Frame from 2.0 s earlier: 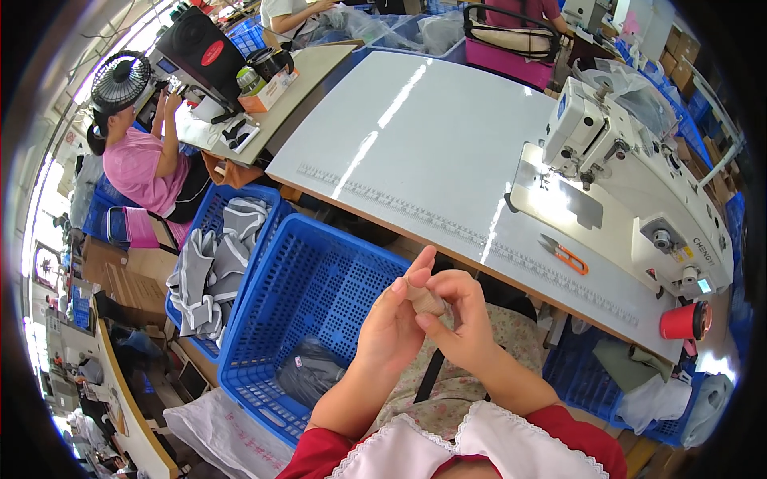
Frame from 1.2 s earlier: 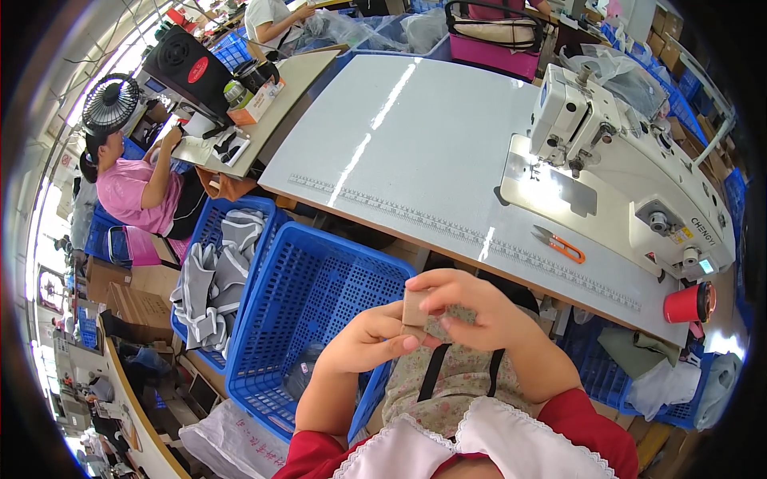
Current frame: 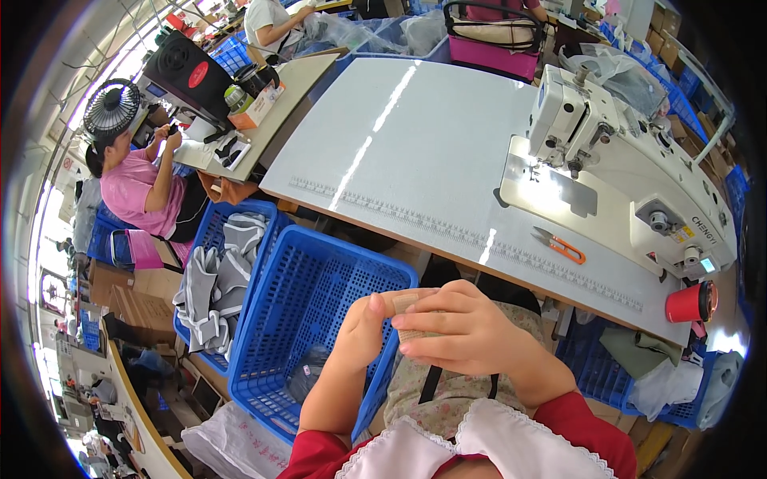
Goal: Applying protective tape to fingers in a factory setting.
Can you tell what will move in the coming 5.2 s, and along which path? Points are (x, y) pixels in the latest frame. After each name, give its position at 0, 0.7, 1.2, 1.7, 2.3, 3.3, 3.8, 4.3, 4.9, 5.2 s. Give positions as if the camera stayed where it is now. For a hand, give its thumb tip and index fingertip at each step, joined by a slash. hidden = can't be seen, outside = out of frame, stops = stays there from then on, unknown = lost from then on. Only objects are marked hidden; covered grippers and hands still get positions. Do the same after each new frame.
roll of beige finger tape: (413, 332) (432, 331) (444, 330) (444, 325) (445, 319) (465, 326) (466, 326) (468, 328) (462, 344) (452, 348)
orange-handled thread snips: (561, 247) (561, 247) (561, 247) (561, 247) (515, 297) (508, 303) (504, 303) (506, 305) (490, 286) (492, 276)
left hand: (377, 298)/(429, 300) (430, 319)/(437, 295) (450, 336)/(452, 330) (461, 324)/(462, 295) (452, 333)/(461, 275) (470, 343)/(491, 286) (471, 344)/(490, 285) (472, 346)/(493, 287) (466, 364)/(482, 302) (445, 356)/(479, 285)
right hand: (422, 355)/(409, 344) (438, 334)/(437, 311) (441, 319)/(433, 303) (511, 270)/(507, 248) (533, 289)/(523, 285) (503, 323)/(488, 305) (505, 322)/(489, 302) (503, 324)/(486, 306) (466, 308)/(480, 278) (471, 280)/(470, 272)

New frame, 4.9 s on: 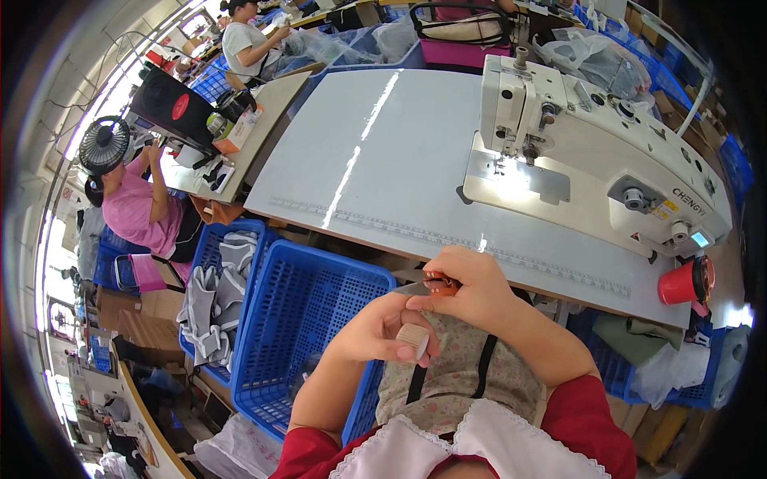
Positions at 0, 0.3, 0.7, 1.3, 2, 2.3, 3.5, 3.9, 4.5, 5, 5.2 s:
roll of beige finger tape: (413, 340) (402, 344) (385, 290) (391, 290) (386, 291) (390, 287) (412, 293) (387, 297) (388, 298) (402, 293) (403, 292)
orange-handled thread snips: (440, 283) (442, 274) (436, 280) (419, 292) (413, 309) (413, 306) (430, 266) (415, 285) (417, 281) (404, 274) (398, 276)
left hand: (413, 359)/(437, 299) (386, 351)/(432, 283) (408, 308)/(353, 241) (392, 315)/(320, 250) (365, 296)/(345, 271) (367, 287)/(354, 256) (389, 293)/(351, 250) (386, 281)/(329, 260) (382, 281)/(349, 255) (385, 283)/(360, 256) (386, 283)/(355, 256)
right hand: (416, 306)/(430, 276) (421, 278)/(423, 270) (408, 297)/(399, 283) (397, 310)/(388, 290) (406, 321)/(394, 294) (408, 318)/(396, 293) (405, 285)/(404, 286) (388, 298)/(390, 293) (390, 296)/(406, 291) (385, 301)/(405, 290) (382, 302)/(399, 287)

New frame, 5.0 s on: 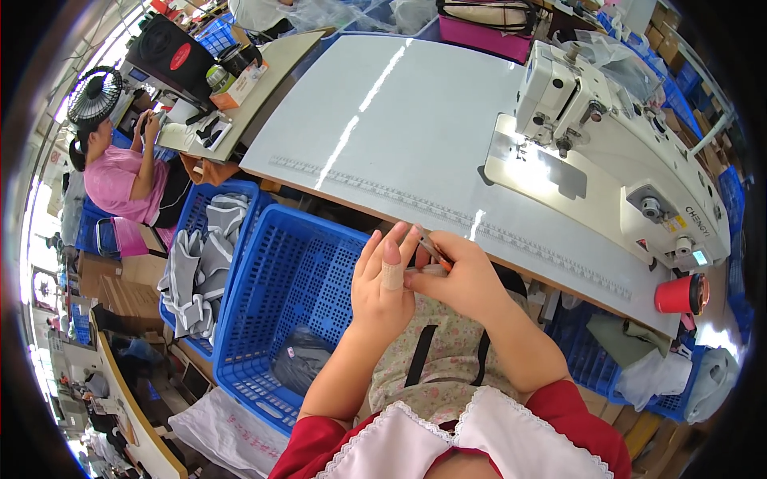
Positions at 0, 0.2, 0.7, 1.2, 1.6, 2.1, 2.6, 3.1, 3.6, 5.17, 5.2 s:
roll of beige finger tape: (425, 273) (426, 272) (403, 293) (395, 292) (408, 284) (400, 211) (390, 174) (382, 172) hidden hidden hidden
orange-handled thread snips: (436, 254) (428, 256) (419, 260) (419, 269) (442, 247) (420, 190) (408, 148) (401, 150) (300, 182) (296, 189) (296, 188)
left hand: (406, 261)/(391, 228) (407, 260)/(383, 228) (376, 266)/(328, 223) (367, 267)/(315, 221) (374, 259)/(311, 216) (288, 221)/(255, 192) (259, 201)/(237, 183) (266, 159)/(260, 152) (298, 132)/(286, 134) (293, 139)/(288, 135) (293, 139)/(288, 135)
right hand: (407, 281)/(427, 270) (404, 282)/(420, 267) (393, 288)/(396, 285) (388, 287)/(394, 287) (402, 277)/(398, 277) (403, 203)/(403, 205) (391, 165)/(390, 167) (385, 168)/(382, 166) (298, 183)/(304, 177) (290, 189)/(303, 181) (291, 189)/(303, 181)

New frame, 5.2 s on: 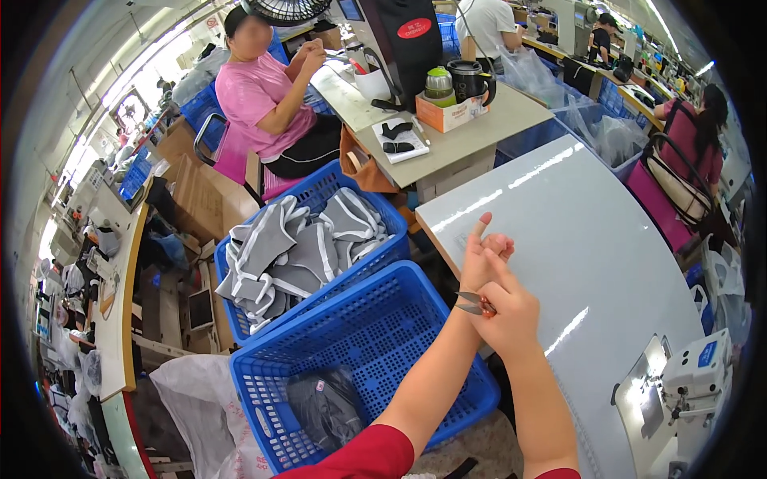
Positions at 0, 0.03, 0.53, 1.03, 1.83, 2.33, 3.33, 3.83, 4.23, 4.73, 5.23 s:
roll of beige finger tape: hidden hidden hidden hidden hidden hidden (567, 351) (560, 404) (553, 413) (549, 411) (546, 409)
orange-handled thread snips: (479, 305) (480, 305) (483, 305) (483, 302) (478, 310) (480, 313) (603, 344) (588, 400) (586, 408) (572, 399) (570, 398)
left hand: (500, 237)/(489, 219) (500, 236)/(490, 218) (502, 237)/(490, 219) (504, 236)/(490, 220) (509, 240)/(487, 216) (516, 241)/(496, 219) (551, 309)/(533, 260) (564, 376)/(563, 340) (556, 385)/(561, 355) (552, 400)/(566, 406) (542, 388)/(543, 350)
right hand: (472, 300)/(492, 305) (473, 300)/(493, 305) (472, 301)/(492, 304) (474, 298)/(495, 304) (483, 307)/(496, 311) (483, 309)/(500, 314) (571, 347)/(572, 340) (563, 403)/(569, 402) (551, 421)/(563, 418) (536, 424)/(552, 411) (540, 424)/(545, 414)

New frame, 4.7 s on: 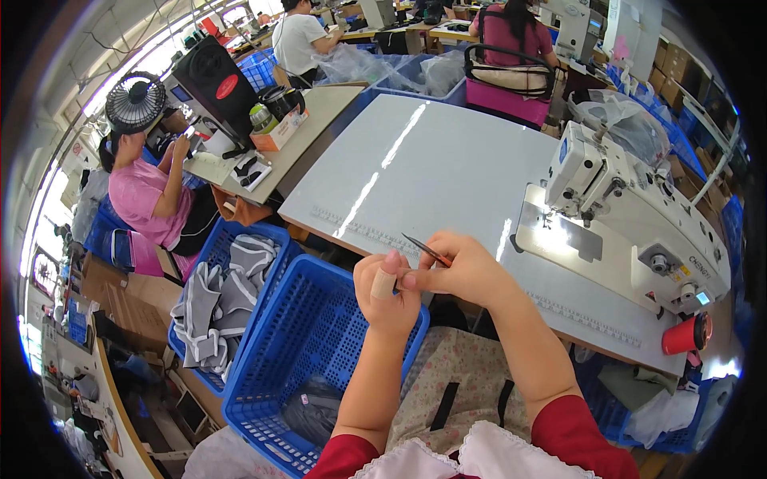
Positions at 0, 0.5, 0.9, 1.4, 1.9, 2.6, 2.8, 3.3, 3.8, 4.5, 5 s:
roll of beige finger tape: (420, 273) (420, 275) (420, 276) hidden hidden (433, 304) (436, 304) (448, 309) (450, 315) (436, 323) (425, 327)
orange-handled thread snips: (429, 253) (428, 254) (437, 260) (445, 270) (448, 277) (455, 279) (457, 280) (460, 290) (461, 300) (453, 323) (442, 327)
left hand: (409, 261)/(389, 246) (405, 262)/(375, 233) (414, 260)/(387, 229) (437, 281)/(416, 244) (441, 304)/(432, 270) (451, 308)/(454, 274) (457, 313)/(447, 267) (463, 328)/(429, 266) (461, 334)/(432, 272) (448, 339)/(432, 285) (440, 344)/(435, 294)
right hand: (406, 283)/(430, 275) (413, 283)/(425, 280) (417, 284)/(425, 282) (423, 294)/(422, 281) (432, 306)/(420, 286) (441, 313)/(438, 291) (444, 317)/(440, 286) (445, 329)/(441, 302) (442, 333)/(440, 302) (438, 341)/(432, 312) (428, 341)/(420, 312)

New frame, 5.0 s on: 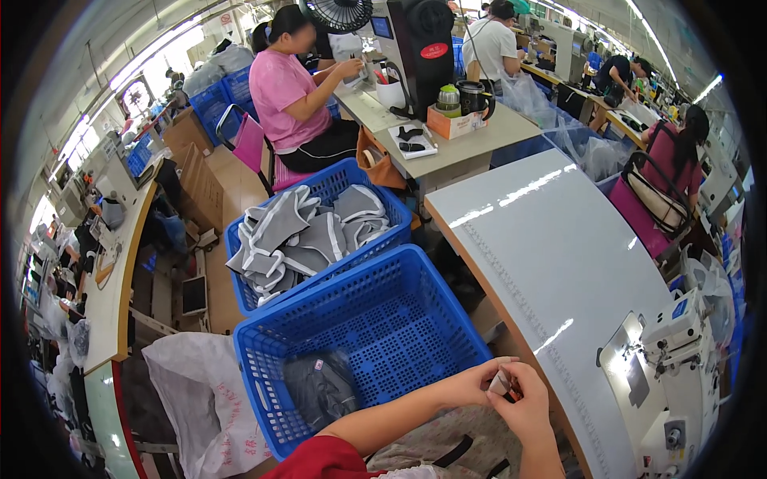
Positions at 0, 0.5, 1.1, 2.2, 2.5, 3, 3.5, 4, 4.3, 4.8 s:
roll of beige finger tape: (500, 383) (518, 333) (525, 353) (515, 369) (520, 356) (511, 360) (504, 351) (498, 349) stops
orange-handled thread snips: (513, 392) (534, 340) (541, 374) (529, 394) (522, 394) (519, 383) (512, 374) (506, 371) stops
left hand: (499, 404)/(518, 358) (519, 355)/(532, 334) (521, 363)/(541, 337) (523, 321)/(541, 310) (525, 321)/(546, 314) (516, 328)/(535, 318) (506, 324)/(524, 318) (499, 326)/(517, 317) stops
right hand: (492, 396)/(505, 369) (509, 339)/(524, 317) (513, 362)/(531, 337) (504, 386)/(506, 373) (505, 382)/(508, 366) (500, 373)/(502, 364) (491, 370)/(495, 355) (486, 368)/(489, 352) stops

